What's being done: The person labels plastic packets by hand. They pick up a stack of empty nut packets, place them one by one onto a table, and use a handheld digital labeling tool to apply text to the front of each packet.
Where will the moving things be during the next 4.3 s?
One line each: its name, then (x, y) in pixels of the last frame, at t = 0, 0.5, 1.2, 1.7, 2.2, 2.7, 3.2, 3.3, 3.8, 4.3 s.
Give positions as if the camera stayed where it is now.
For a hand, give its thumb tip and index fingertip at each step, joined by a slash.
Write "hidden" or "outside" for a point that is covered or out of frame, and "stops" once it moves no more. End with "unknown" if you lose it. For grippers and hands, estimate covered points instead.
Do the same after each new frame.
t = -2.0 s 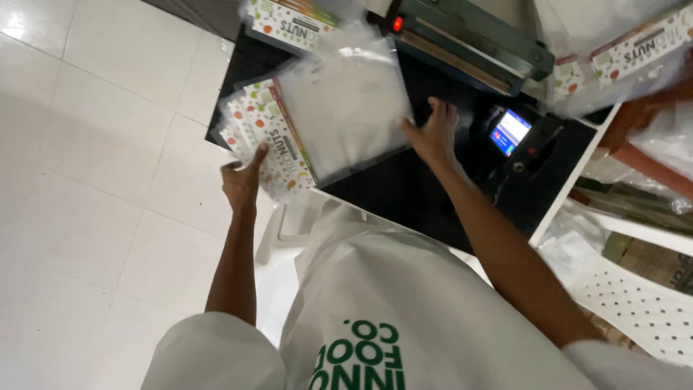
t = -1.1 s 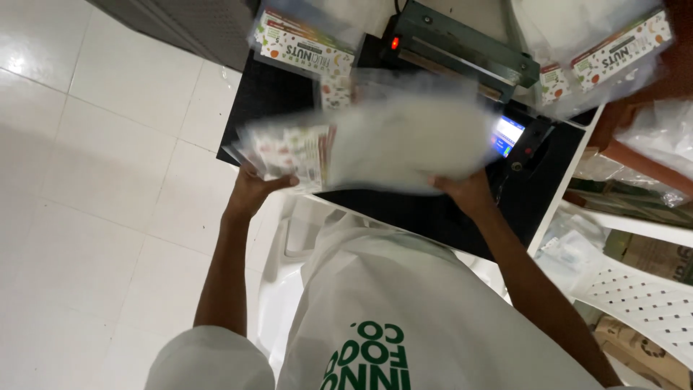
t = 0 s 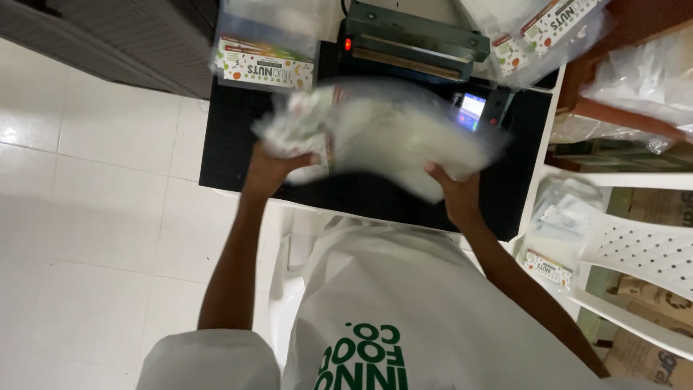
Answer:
stack of clear nut packets: (379, 132) (374, 148) (597, 231) (651, 227) (603, 241) (560, 232) (566, 228) stops
stack of clear nut packets: (536, 16) (536, 16) (536, 16) (536, 16) (536, 16) (536, 16) (536, 16) (536, 16) outside outside
left hand: (330, 155)/(307, 128) (318, 159)/(304, 137) (597, 203)/(589, 181) outside/(683, 231) (579, 243)/(558, 230) (564, 275)/(536, 251) (653, 204)/(648, 193) (660, 159)/(654, 148) (544, 18)/(478, 36) outside/(481, 37)
right hand: (419, 165)/(451, 147) (425, 185)/(441, 173) (629, 257)/(638, 267) (667, 264)/(626, 254) (608, 267)/(613, 262) (573, 256)/(589, 249) (624, 192)/(626, 175) (653, 160)/(631, 143) outside outside

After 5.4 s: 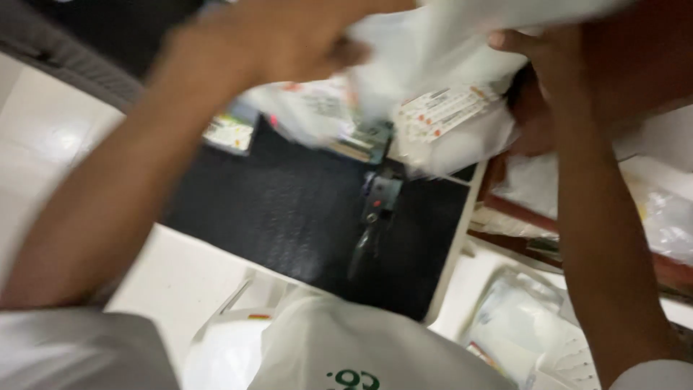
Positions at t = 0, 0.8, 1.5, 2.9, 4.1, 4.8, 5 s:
stack of clear nut packets: (433, 49) (271, 226) (282, 217) (273, 226) (354, 273) (376, 263) (373, 264)
black handheld label printer: (381, 200) (381, 200) (381, 200) (381, 200) (529, 296) (504, 297) (445, 263)
left hand: (361, 57)/(405, 5) (185, 231)/(173, 185) (213, 233)/(208, 193) (205, 228)/(189, 179) (309, 247)/(351, 259) (332, 249)/(336, 221) (337, 245)/(330, 221)
right hand: (491, 45)/outside (326, 244)/(335, 239) (344, 252)/(354, 230) (321, 242)/(334, 227) (479, 314)/(487, 304) (458, 321)/(467, 311) (412, 294)/(420, 290)

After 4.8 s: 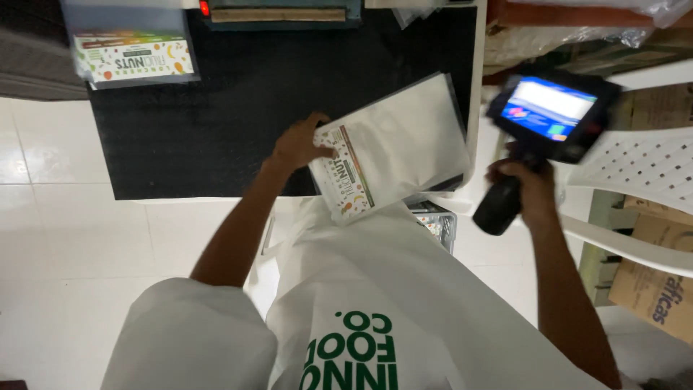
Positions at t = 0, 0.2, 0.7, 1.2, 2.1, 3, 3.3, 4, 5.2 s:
stack of clear nut packets: (390, 146) (385, 149) (371, 154) stops
black handheld label printer: (547, 121) (468, 112) (397, 105) (403, 93) (373, 102) (391, 103) (370, 105) (400, 100) (373, 106)
clear nut packet: hidden hidden (379, 158) (375, 153) (214, 112) hidden hidden hidden hidden
clear nut packet: hidden hidden hidden hidden (369, 155) (201, 123) (200, 110) (200, 110) hidden
clear nut packet: hidden hidden hidden hidden hidden (371, 155) (371, 155) (240, 130) (222, 124)
left hand: (338, 151)/(330, 120) (341, 145)/(324, 122) (346, 139)/(316, 125) (339, 132)/(317, 122) (316, 149)/(289, 119) (121, 133)/(113, 136) (321, 153)/(297, 119) (153, 139)/(159, 141) (186, 137)/(153, 137)
right hand: (498, 168)/(504, 154) (441, 161)/(448, 154) (392, 148)/(401, 153) (401, 140)/(409, 140) (378, 150)/(389, 154) (394, 152)/(399, 155) (375, 150)/(386, 156) (398, 148)/(405, 158) (379, 150)/(390, 156)

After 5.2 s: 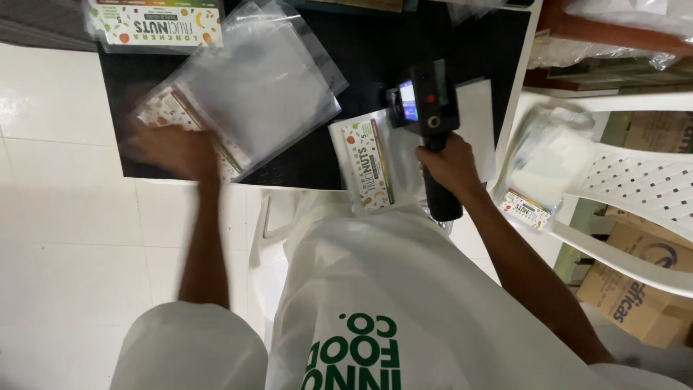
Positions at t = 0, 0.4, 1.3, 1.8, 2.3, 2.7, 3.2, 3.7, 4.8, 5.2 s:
black handheld label printer: (426, 106) (459, 98) (436, 100) (455, 103) (440, 99) (475, 98) (421, 104) (486, 97) (481, 98) (418, 107)
clear nut packet: hidden hidden (412, 152) (287, 109) (232, 97) (232, 97) hidden hidden hidden hidden
clear nut packet: hidden hidden hidden (411, 154) (411, 154) (352, 129) (236, 99) (236, 99) hidden hidden
clear nut packet: hidden hidden hidden hidden hidden (410, 155) (410, 155) (417, 153) (230, 92) hidden
clear nut packet: hidden hidden hidden hidden hidden hidden hidden hidden (282, 108) (233, 104)
left hand: (201, 110)/(166, 107) (366, 146)/(355, 121) (363, 148)/(348, 115) (183, 127)/(184, 114) (362, 148)/(351, 112) (259, 112)/(261, 106) (354, 145)/(340, 110) (362, 142)/(352, 118) (178, 124)/(189, 117) (345, 141)/(316, 101)
right hand: (418, 150)/(427, 157) (446, 141)/(455, 149) (430, 142)/(440, 146) (437, 150)/(445, 161) (430, 140)/(442, 145) (447, 144)/(454, 150) (418, 149)/(427, 151) (457, 146)/(465, 147) (451, 149)/(458, 150) (410, 150)/(420, 158)

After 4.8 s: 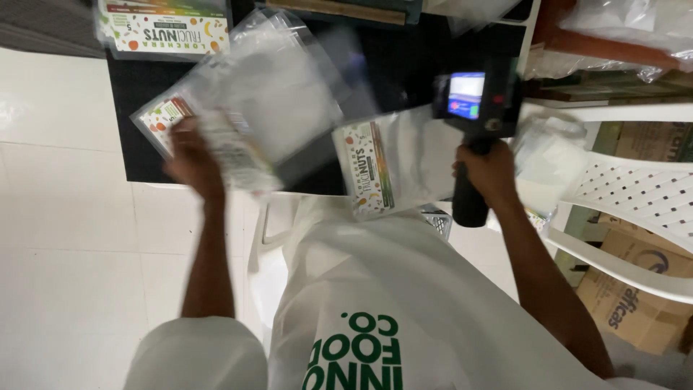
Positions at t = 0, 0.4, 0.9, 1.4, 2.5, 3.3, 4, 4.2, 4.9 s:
black handheld label printer: (480, 106) (419, 114) (475, 108) (419, 114) (429, 111) (422, 114) (472, 110) (432, 116) (475, 112)
clear nut packet: (287, 114) (238, 109) (238, 109) hidden hidden hidden hidden hidden hidden
clear nut packet: (412, 160) (412, 160) (366, 141) (236, 109) hidden hidden hidden hidden hidden
clear nut packet: hidden hidden hidden hidden hidden (407, 161) (334, 129) (239, 106) (236, 108)
clear nut packet: hidden hidden hidden hidden hidden hidden (410, 162) (410, 162) (391, 151)
left hand: (185, 127)/(195, 122) (346, 147)/(319, 107) (293, 130)/(298, 120) (328, 147)/(302, 120) (363, 155)/(345, 118) (187, 128)/(155, 119) (254, 131)/(254, 125) (168, 112)/(100, 105) (313, 129)/(317, 126)
right hand: (451, 155)/(457, 155) (411, 155)/(421, 164) (445, 154)/(452, 158) (417, 154)/(424, 160) (423, 151)/(433, 157) (418, 157)/(426, 162) (443, 153)/(452, 162) (424, 162)/(428, 161) (446, 155)/(451, 161)

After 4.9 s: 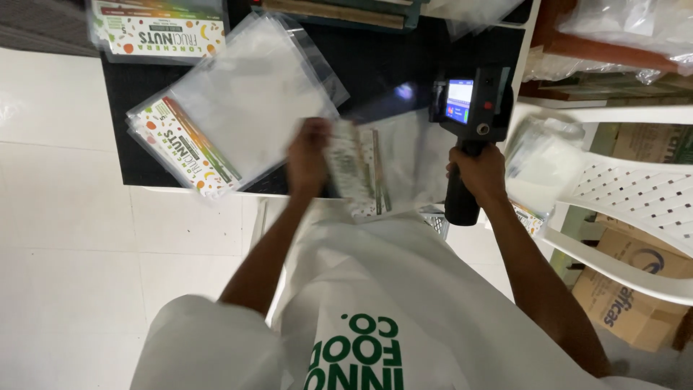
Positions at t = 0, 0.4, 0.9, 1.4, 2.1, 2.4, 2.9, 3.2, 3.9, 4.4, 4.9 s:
black handheld label printer: (474, 113) (420, 126) (467, 120) (428, 123) (482, 111) (430, 119) (454, 110) (472, 113) (446, 112) (464, 113) (424, 116)
clear nut packet: (390, 152) (237, 107) (236, 106) hidden hidden hidden hidden hidden hidden hidden hidden
clear nut packet: hidden (408, 164) (408, 164) (235, 112) (233, 107) hidden hidden hidden hidden hidden hidden
clear nut packet: hidden hidden hidden (407, 162) (394, 153) (234, 118) (234, 111) (234, 111) hidden hidden hidden
clear nut packet: hidden hidden hidden hidden hidden (409, 164) (409, 164) (352, 140) (231, 111) (231, 111) hidden
clear nut packet: hidden hidden hidden hidden hidden hidden hidden (410, 164) (410, 164) (308, 132) (236, 118)
left hand: (310, 130)/(315, 126) (181, 101)/(133, 102) (365, 143)/(359, 123) (159, 122)/(114, 111) (323, 130)/(322, 126) (148, 126)/(121, 122) (363, 152)/(351, 125) (263, 136)/(273, 127) (364, 156)/(350, 123) (226, 142)/(230, 131) (355, 151)/(328, 114)
right hand: (444, 156)/(450, 161) (415, 171)/(419, 176) (444, 162)/(450, 167) (420, 164)/(428, 170) (448, 156)/(455, 161) (423, 164)/(428, 168) (440, 155)/(446, 160) (444, 156)/(453, 164) (436, 154)/(445, 161) (439, 160)/(447, 167) (420, 158)/(428, 163)

